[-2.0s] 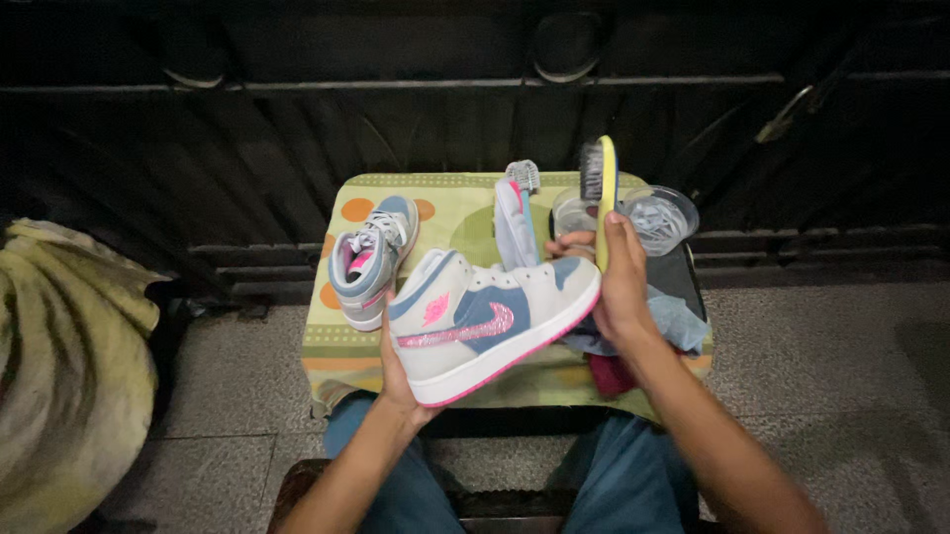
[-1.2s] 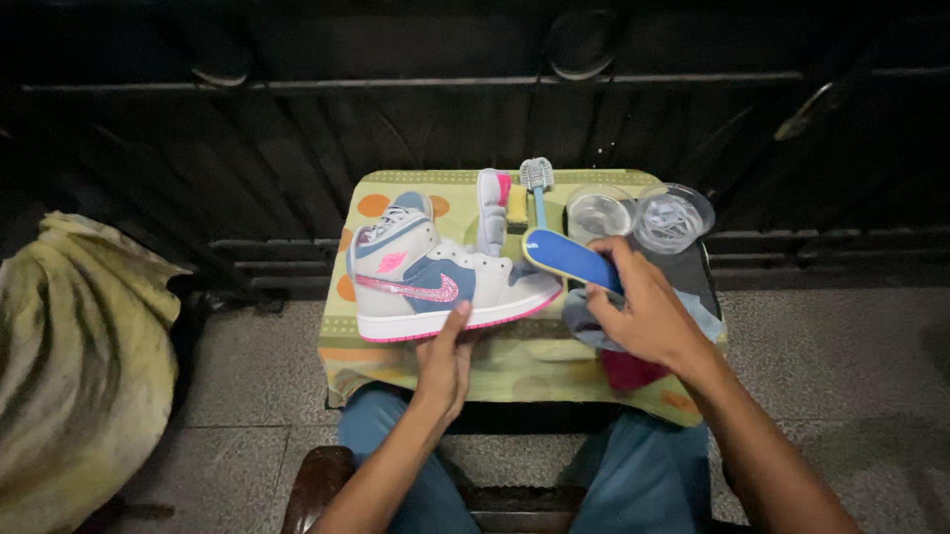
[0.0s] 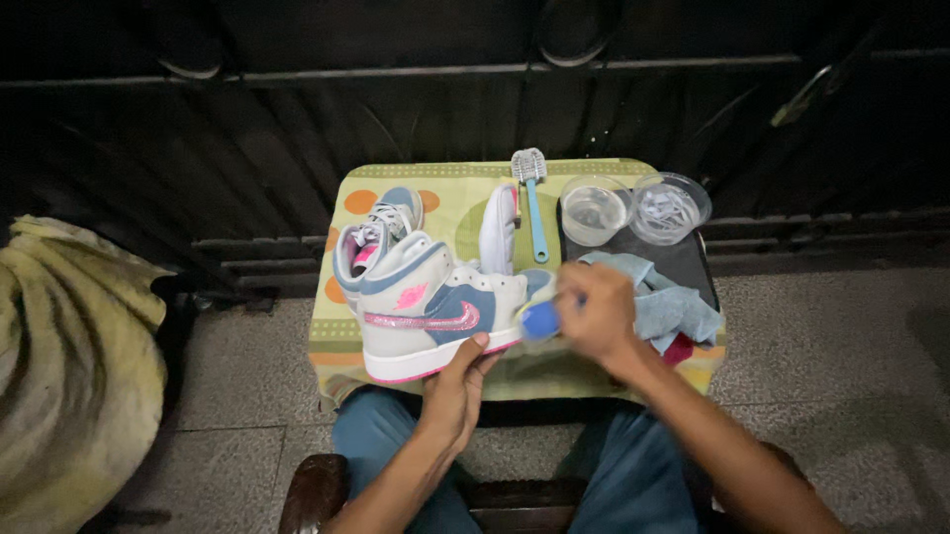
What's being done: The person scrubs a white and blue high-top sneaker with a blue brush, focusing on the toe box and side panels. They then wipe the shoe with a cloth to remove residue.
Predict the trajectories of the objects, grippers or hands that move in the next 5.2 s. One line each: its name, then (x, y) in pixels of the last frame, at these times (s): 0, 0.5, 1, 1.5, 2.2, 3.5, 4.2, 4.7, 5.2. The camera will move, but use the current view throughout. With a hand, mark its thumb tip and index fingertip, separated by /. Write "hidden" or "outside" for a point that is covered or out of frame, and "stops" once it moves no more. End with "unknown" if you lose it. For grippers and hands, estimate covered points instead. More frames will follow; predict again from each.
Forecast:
white and blue high-top sneaker: (442, 314) (448, 314) (445, 308) (446, 302) (441, 301) (466, 316) stops
blue and yellow scrub brush: (555, 314) (557, 300) (564, 297) (572, 287) (569, 284) (566, 291) (537, 326) (554, 301) (562, 293)
left hand: (481, 338)/(457, 314) (486, 340)/(471, 321) (480, 334)/(466, 326) (481, 331)/(468, 324) (476, 329)/(464, 322) (499, 347)/(492, 332) (507, 350)/(504, 328) (504, 348)/(495, 330) (502, 346)/(493, 327)
right hand: (565, 295)/(566, 303) (571, 284)/(574, 293) (578, 275)/(583, 290) (585, 270)/(594, 284) (581, 266)/(591, 277) (582, 275)/(586, 290) (545, 304)/(557, 318) (570, 282)/(575, 297) (580, 276)/(575, 287)

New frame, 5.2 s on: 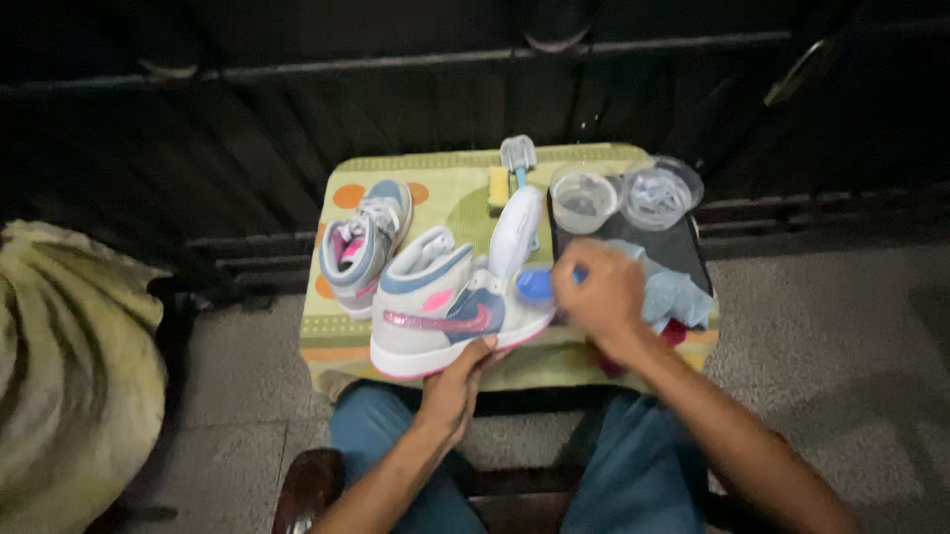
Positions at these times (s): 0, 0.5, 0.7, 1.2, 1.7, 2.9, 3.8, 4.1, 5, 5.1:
white and blue high-top sneaker: (450, 310) (444, 304) (441, 297) (438, 295) (412, 290) (420, 291) (428, 293) (422, 291) (431, 301) (431, 297)
blue and yellow scrub brush: (551, 283) (524, 318) (547, 289) (563, 276) (541, 298) (548, 291) (570, 285) (570, 280) (526, 317) (557, 276)
left hand: (491, 339)/(483, 320) (493, 334)/(483, 321) (482, 327)/(470, 315) (464, 311)/(446, 301) (444, 314)/(436, 297) (448, 317)/(434, 305) (431, 329)/(429, 315) (439, 326)/(427, 318) (464, 320)/(451, 313) (466, 326)/(452, 319)
right hand: (568, 266)/(564, 277) (532, 291)/(537, 306) (562, 268)/(565, 283) (579, 255)/(588, 274) (550, 274)/(564, 295) (561, 273)/(566, 290) (577, 258)/(590, 276) (578, 258)/(592, 274) (538, 283)/(547, 294) (572, 254)/(585, 273)

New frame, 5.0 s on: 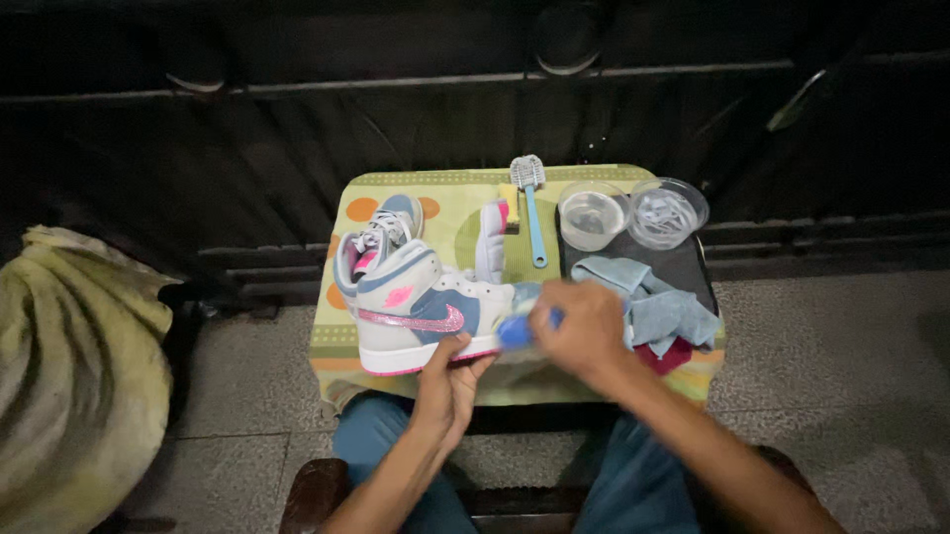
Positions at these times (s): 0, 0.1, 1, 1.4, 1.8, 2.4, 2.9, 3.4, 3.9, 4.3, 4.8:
white and blue high-top sneaker: (436, 311) (437, 308) (438, 308) (434, 305) (399, 294) (396, 288) (428, 293) (443, 305) (431, 302) (416, 299) (422, 295)
blue and yellow scrub brush: (530, 328) (560, 288) (550, 294) (532, 309) (601, 234) (522, 290) (548, 308) stops
light blue cloth: (656, 304) (656, 304) (656, 304) (656, 304) (656, 304) (656, 304) (614, 274) (603, 282) (553, 311) (560, 306) (550, 307)
dark red cloth: (662, 356) (662, 356) (662, 356) (662, 356) (662, 356) (662, 356) (602, 358) (583, 350) (562, 390) (587, 384) (577, 381)
left hand: (469, 330)/(456, 323) (471, 336)/(456, 330) (468, 337)/(455, 315) (466, 337)/(458, 315) (431, 313)/(418, 309) (416, 308)/(411, 306) (454, 314)/(445, 309) (464, 339)/(447, 308) (458, 332)/(447, 316) (441, 328)/(435, 308) (442, 329)/(441, 300)
right hand: (541, 295)/(550, 305) (575, 267)/(588, 285) (563, 273)/(575, 290) (547, 292)/(542, 299) (607, 212)/(615, 247) (515, 301)/(517, 281) (616, 281)/(636, 241) (595, 281)/(598, 241) (530, 323)/(526, 287) (549, 320)/(529, 269) (536, 327)/(521, 285)

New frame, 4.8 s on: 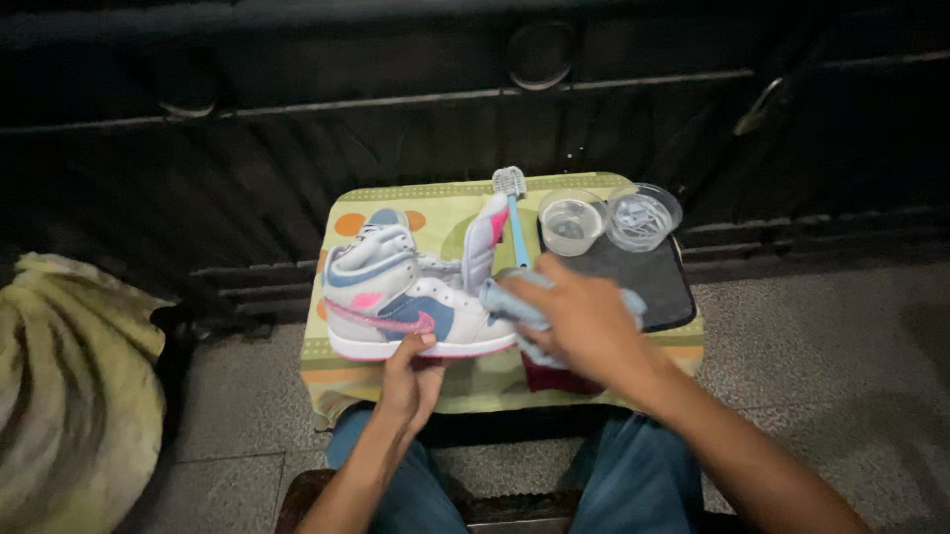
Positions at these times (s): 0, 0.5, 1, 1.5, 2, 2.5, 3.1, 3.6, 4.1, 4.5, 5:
white and blue high-top sneaker: (411, 304) (406, 303) (412, 304) (412, 308) (424, 316) (420, 317) (423, 303) (404, 293) (423, 293) (430, 295) (436, 297)
blue and yellow scrub brush: (534, 313) (534, 313) (534, 313) hidden hidden hidden hidden (542, 250) (594, 200) (583, 209) (595, 178)
light blue cloth: (527, 307) (565, 345) (603, 300) (554, 303) (581, 304) stops
dark red cloth: (554, 375) (539, 365) (572, 306) (556, 322) stops
left hand: (432, 336)/(430, 309) (412, 334)/(417, 304) (418, 332)/(424, 305) (420, 336)/(423, 315) (422, 342)/(429, 316) (458, 334)/(455, 325) (425, 336)/(427, 317) (375, 299)/(404, 281) (402, 308)/(429, 293) (409, 305)/(436, 291) (415, 312)/(433, 289)
right hand: (520, 330)/(505, 290) (572, 361)/(552, 305) (598, 301)/(603, 261) (552, 329)/(542, 279) (495, 332)/(521, 235) (479, 309)/(460, 269) (547, 222)/(532, 212) (549, 279)/(554, 257) (582, 217)/(612, 209) (580, 218)/(596, 204) (592, 193)/(617, 180)

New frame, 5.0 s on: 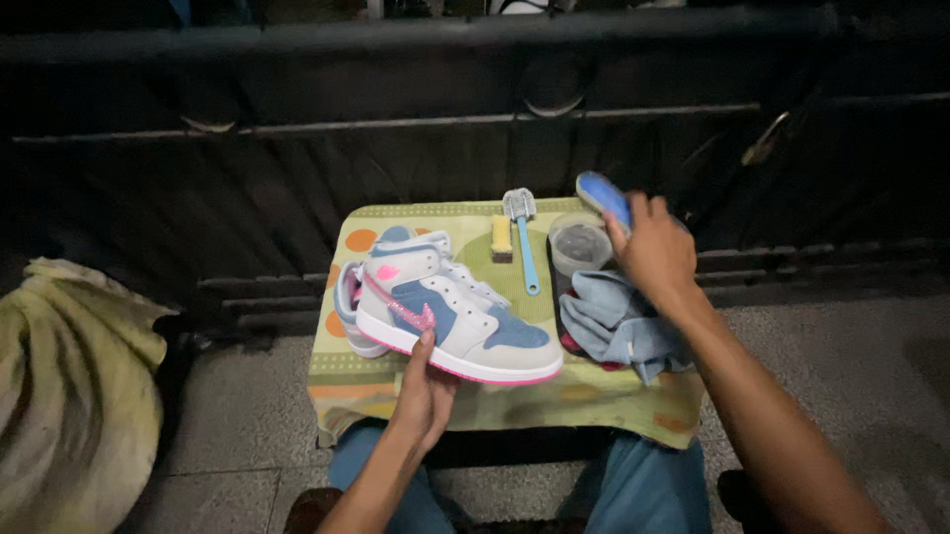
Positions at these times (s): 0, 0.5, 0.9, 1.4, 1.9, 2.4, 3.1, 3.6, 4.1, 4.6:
white and blue high-top sneaker: (450, 317) (469, 313) (449, 346) (442, 345) (438, 340) (426, 338) (434, 336) (428, 337) (436, 332) (426, 335)
blue and yellow scrub brush: (609, 203) (578, 286) (525, 391) (520, 418) (537, 394) (542, 366) (517, 388) (533, 373) (523, 399) (526, 366)
left hand: (430, 331)/(446, 308) (447, 304)/(468, 289) (405, 331)/(446, 310) (402, 325)/(444, 310) (399, 325)/(436, 308) (384, 338)/(419, 309) (408, 345)/(440, 319) (389, 340)/(422, 311) (385, 334)/(421, 307) (378, 331)/(407, 302)
right hand: (606, 218)/(630, 205) (585, 298)/(573, 264) (533, 366)/(537, 369) (517, 392)/(535, 398) (539, 371)/(550, 373) (547, 343)/(561, 355) (518, 366)/(538, 371) (539, 352)/(554, 363) (528, 377)/(540, 383) (534, 345)/(548, 363)

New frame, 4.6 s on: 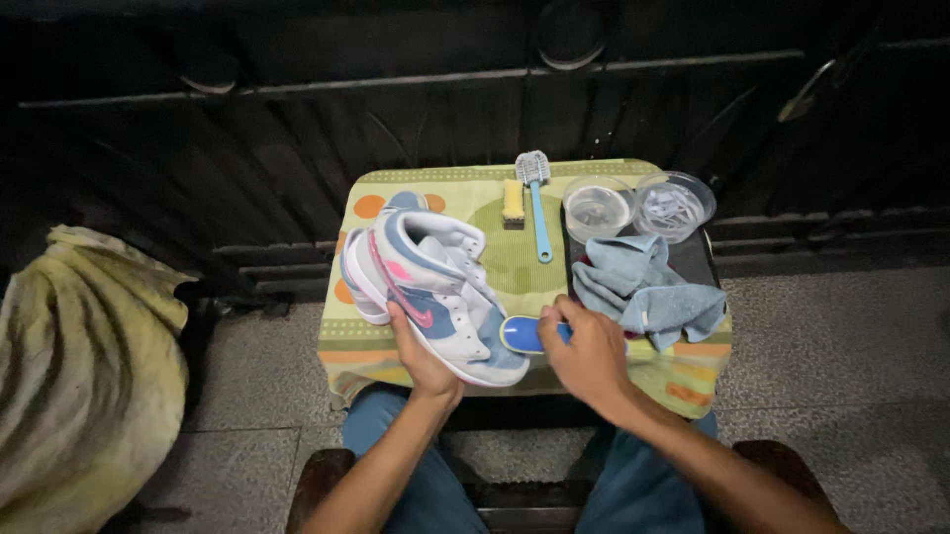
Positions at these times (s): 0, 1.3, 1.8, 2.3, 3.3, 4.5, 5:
white and blue high-top sneaker: (435, 301) (429, 281) (454, 295) (440, 287) (454, 294) (443, 288) (439, 285)
blue and yellow scrub brush: (537, 334) (516, 340) (527, 327) (531, 337) (523, 378) (532, 363) (543, 354)
left hand: (385, 296)/(416, 267) (389, 296)/(419, 256) (413, 307)/(444, 266) (402, 303)/(428, 265) (410, 301)/(447, 271) stops
right hand: (545, 313)/(560, 332) (532, 322)/(542, 351) (543, 309)/(555, 336) (545, 320)/(559, 344) (525, 355)/(548, 374) (535, 341)/(561, 364) (549, 332)/(569, 355)

